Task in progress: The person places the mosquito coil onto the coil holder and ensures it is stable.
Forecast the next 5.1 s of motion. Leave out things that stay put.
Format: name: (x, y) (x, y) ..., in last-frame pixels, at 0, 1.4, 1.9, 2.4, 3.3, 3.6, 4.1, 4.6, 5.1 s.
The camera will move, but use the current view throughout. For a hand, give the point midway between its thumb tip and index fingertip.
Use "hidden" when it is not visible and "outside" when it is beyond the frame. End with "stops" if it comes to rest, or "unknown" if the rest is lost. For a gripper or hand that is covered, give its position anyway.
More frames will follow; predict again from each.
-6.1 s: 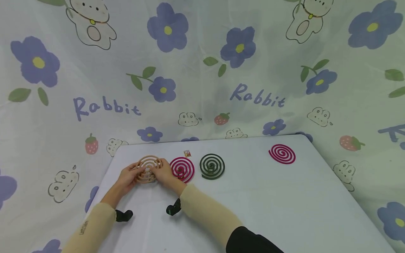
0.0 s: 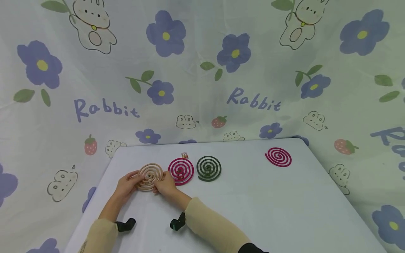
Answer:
left hand: (135, 175) (129, 190) (136, 194) (156, 196) (183, 191) (190, 190) (197, 190) (204, 190) (211, 190)
right hand: (151, 180) (154, 195) (163, 202) (182, 202) (224, 190) (237, 187) (256, 184) (270, 180) (280, 173)

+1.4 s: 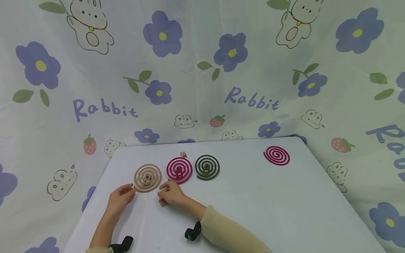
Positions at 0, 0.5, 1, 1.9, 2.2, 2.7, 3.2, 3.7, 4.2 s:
left hand: (128, 190) (135, 193) (155, 194) (182, 190) (188, 189) (195, 189) (202, 189) (209, 189) (215, 188)
right hand: (153, 194) (162, 201) (180, 201) (222, 189) (235, 186) (254, 182) (268, 179) (277, 172) (285, 165)

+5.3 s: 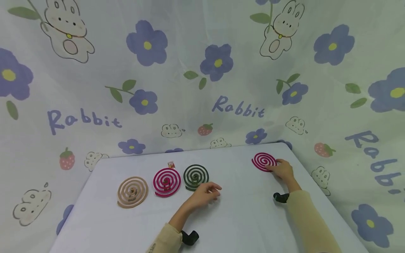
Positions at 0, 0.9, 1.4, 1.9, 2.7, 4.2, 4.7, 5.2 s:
magenta mosquito coil: (265, 162) (264, 162) (264, 162) (263, 162) (261, 165) (255, 172) stops
left hand: (217, 194) (219, 193) (228, 187) (237, 181) (236, 182) (239, 177) (237, 174) (241, 176)
right hand: (271, 165) (270, 165) (271, 165) (271, 165) (268, 168) (263, 174) stops

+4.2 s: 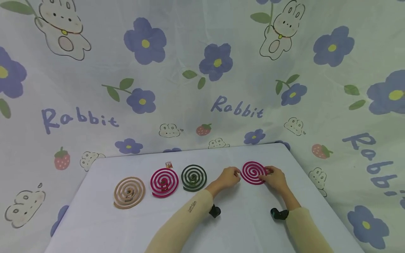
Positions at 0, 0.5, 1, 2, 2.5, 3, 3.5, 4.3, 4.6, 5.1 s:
magenta mosquito coil: (254, 173) (253, 175) (252, 175) (249, 174) (241, 175) (237, 176) (231, 178) (220, 182) (215, 186) (204, 190)
left hand: (237, 177) (235, 175) (239, 176) (237, 174) (230, 174) (226, 174) (220, 174) (211, 179) (206, 183) (194, 187)
right hand: (261, 174) (259, 175) (259, 176) (256, 175) (248, 175) (244, 175) (238, 175) (226, 179) (220, 182) (208, 184)

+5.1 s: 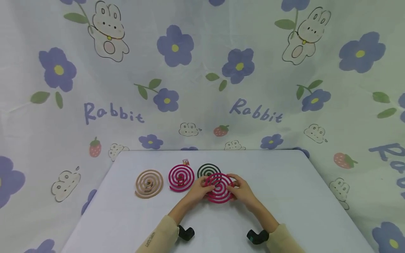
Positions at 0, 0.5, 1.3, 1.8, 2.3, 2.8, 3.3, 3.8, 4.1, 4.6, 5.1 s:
magenta mosquito coil: (219, 188) (209, 181) (196, 164) (189, 151) (186, 147) (185, 152) (186, 156) (186, 159) stops
left hand: (210, 184) (201, 178) (186, 161) (179, 147) (175, 144) (175, 150) (176, 154) (176, 157) stops
right hand: (223, 183) (212, 177) (198, 163) (190, 150) (187, 146) (186, 152) (187, 156) stops

